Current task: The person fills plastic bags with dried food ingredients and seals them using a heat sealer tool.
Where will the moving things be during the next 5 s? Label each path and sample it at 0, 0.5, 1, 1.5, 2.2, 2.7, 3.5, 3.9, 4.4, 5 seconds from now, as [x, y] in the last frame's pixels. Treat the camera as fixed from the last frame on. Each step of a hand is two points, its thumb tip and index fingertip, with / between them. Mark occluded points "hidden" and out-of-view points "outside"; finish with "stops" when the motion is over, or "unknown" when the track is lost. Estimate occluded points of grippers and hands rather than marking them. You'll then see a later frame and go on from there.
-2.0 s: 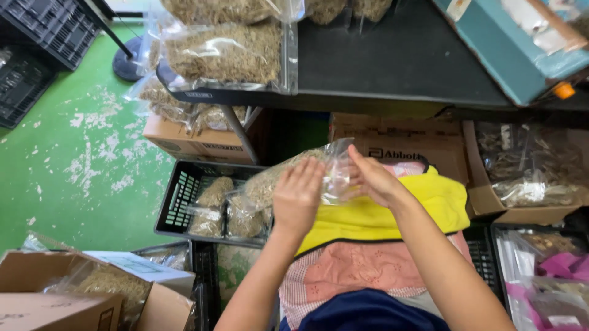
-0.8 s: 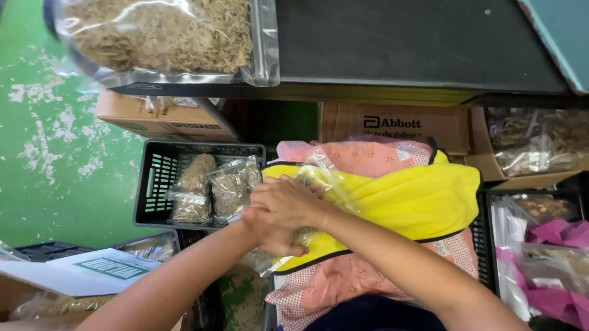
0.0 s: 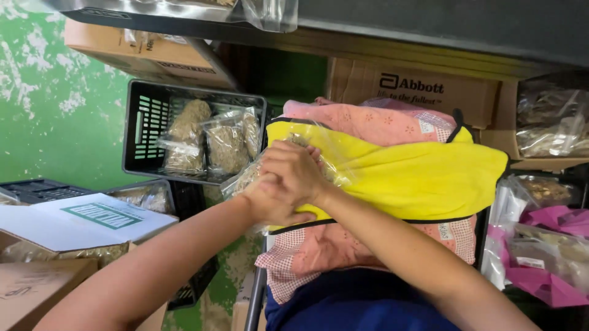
clear bag of dried shreds: [285, 170] [297, 171] [293, 167] [294, 163] [292, 160] [291, 169] [457, 104] outside outside outside
left hand: [309, 188]/[283, 183] [325, 224]/[332, 166] [324, 220]/[332, 163] [323, 218]/[332, 159] [323, 214]/[329, 155] [323, 216]/[329, 160] [363, 131]/[350, 64] outside outside outside
right hand: [260, 188]/[269, 178] [360, 176]/[359, 166] [355, 171]/[349, 160] [337, 146]/[342, 144] [304, 113]/[309, 114] [312, 125]/[314, 114] outside unknown

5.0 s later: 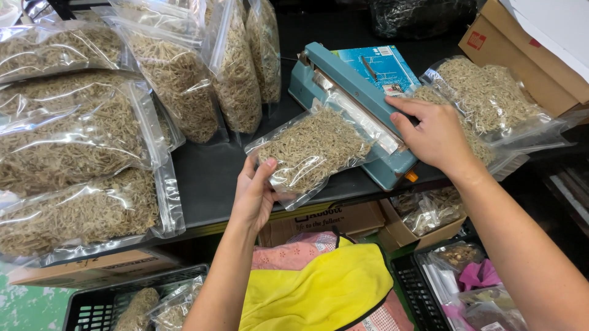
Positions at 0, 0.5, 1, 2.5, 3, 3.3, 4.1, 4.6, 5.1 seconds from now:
clear bag of dried shreds: [311, 150] [312, 149] [313, 151] [310, 150] [385, 220] [501, 135] [457, 118] stops
clear bag of dried shreds: [236, 74] [236, 74] [236, 74] [236, 74] [236, 74] [236, 74] [236, 74] [236, 74] [285, 163]
teal heat sealer: [354, 112] [355, 111] [355, 112] [360, 113] [365, 121] stops
left hand: [271, 162]/[266, 149] [272, 163]/[266, 150] [273, 165]/[268, 151] [267, 166]/[263, 153] [332, 222]/[325, 182] [453, 153]/[439, 125] [347, 181]/[353, 166] [217, 138]/[209, 111] [241, 160]/[193, 126]
right hand: [394, 115]/[385, 101] [394, 114]/[384, 100] [403, 117]/[398, 119] [403, 100]/[405, 112] [451, 205]/[440, 187] [534, 180]/[539, 167] [356, 177]/[351, 168] [205, 118]/[203, 68] [304, 172]/[323, 124]

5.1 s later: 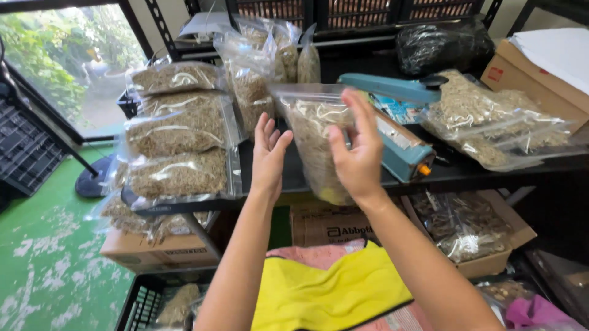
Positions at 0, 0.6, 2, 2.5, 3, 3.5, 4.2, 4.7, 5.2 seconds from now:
clear bag of dried shreds: [320, 143] [278, 270] [301, 249] [337, 248] [280, 249] [261, 265] [265, 263] [266, 264] [266, 268]
yellow cloth with black trim: [331, 290] [331, 290] [331, 290] [333, 292] [307, 268] [282, 293] [284, 293] [287, 295] [285, 299]
left hand: [291, 134]/[262, 115] [258, 254]/[260, 256] [290, 222]/[288, 229] [328, 233]/[325, 238] [268, 235]/[266, 242] [238, 226]/[239, 232] [252, 242]/[253, 237] [253, 241]/[254, 236] [258, 244]/[258, 239]
right hand: [330, 127]/[342, 94] [286, 247]/[288, 230] [335, 247]/[327, 221] [420, 272]/[415, 273] [347, 248]/[339, 226] [254, 261]/[249, 249] [258, 241]/[259, 229] [260, 239]/[257, 224] [259, 245]/[243, 223]

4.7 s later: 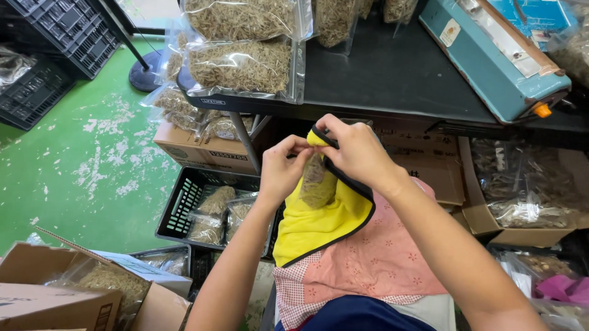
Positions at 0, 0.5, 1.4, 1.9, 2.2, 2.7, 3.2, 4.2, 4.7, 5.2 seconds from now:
clear bag of dried shreds: [318, 177] [317, 180] [319, 181] [307, 165] [332, 167] [321, 186] [319, 186] [324, 174] [334, 172] [339, 177]
yellow cloth with black trim: [327, 211] [326, 214] [327, 215] [324, 214] [313, 230] [326, 216] [325, 216] [334, 209] [357, 200] [387, 203]
left hand: [311, 150]/[312, 144] [315, 154]/[317, 149] [319, 150]/[321, 150] [292, 120]/[295, 122] [351, 134]/[350, 133] [328, 170]/[325, 157] [324, 162]/[324, 161] [297, 155]/[296, 155] [301, 158]/[302, 158] [350, 205]/[351, 208]
right hand: [319, 149]/[320, 131] [320, 154]/[308, 126] [323, 157]/[309, 127] [342, 175]/[331, 151] [318, 219]/[311, 209] [335, 156]/[328, 140] [328, 162]/[323, 138] [370, 168]/[350, 153] [440, 171]/[419, 141] [373, 161]/[347, 177]

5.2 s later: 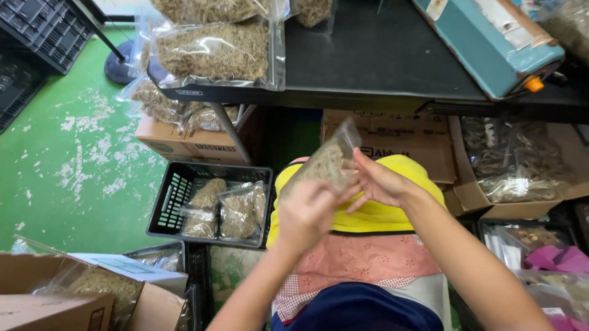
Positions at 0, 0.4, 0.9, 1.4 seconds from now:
clear bag of dried shreds: [324, 167] [288, 211] [296, 203] [296, 205]
left hand: [335, 196]/[336, 200] [354, 208]/[353, 208] [321, 231]/[329, 196] [313, 238]/[306, 211]
right hand: [358, 149]/[333, 165] [328, 181]/[320, 195] [326, 192]/[317, 197] [273, 198]/[270, 194]

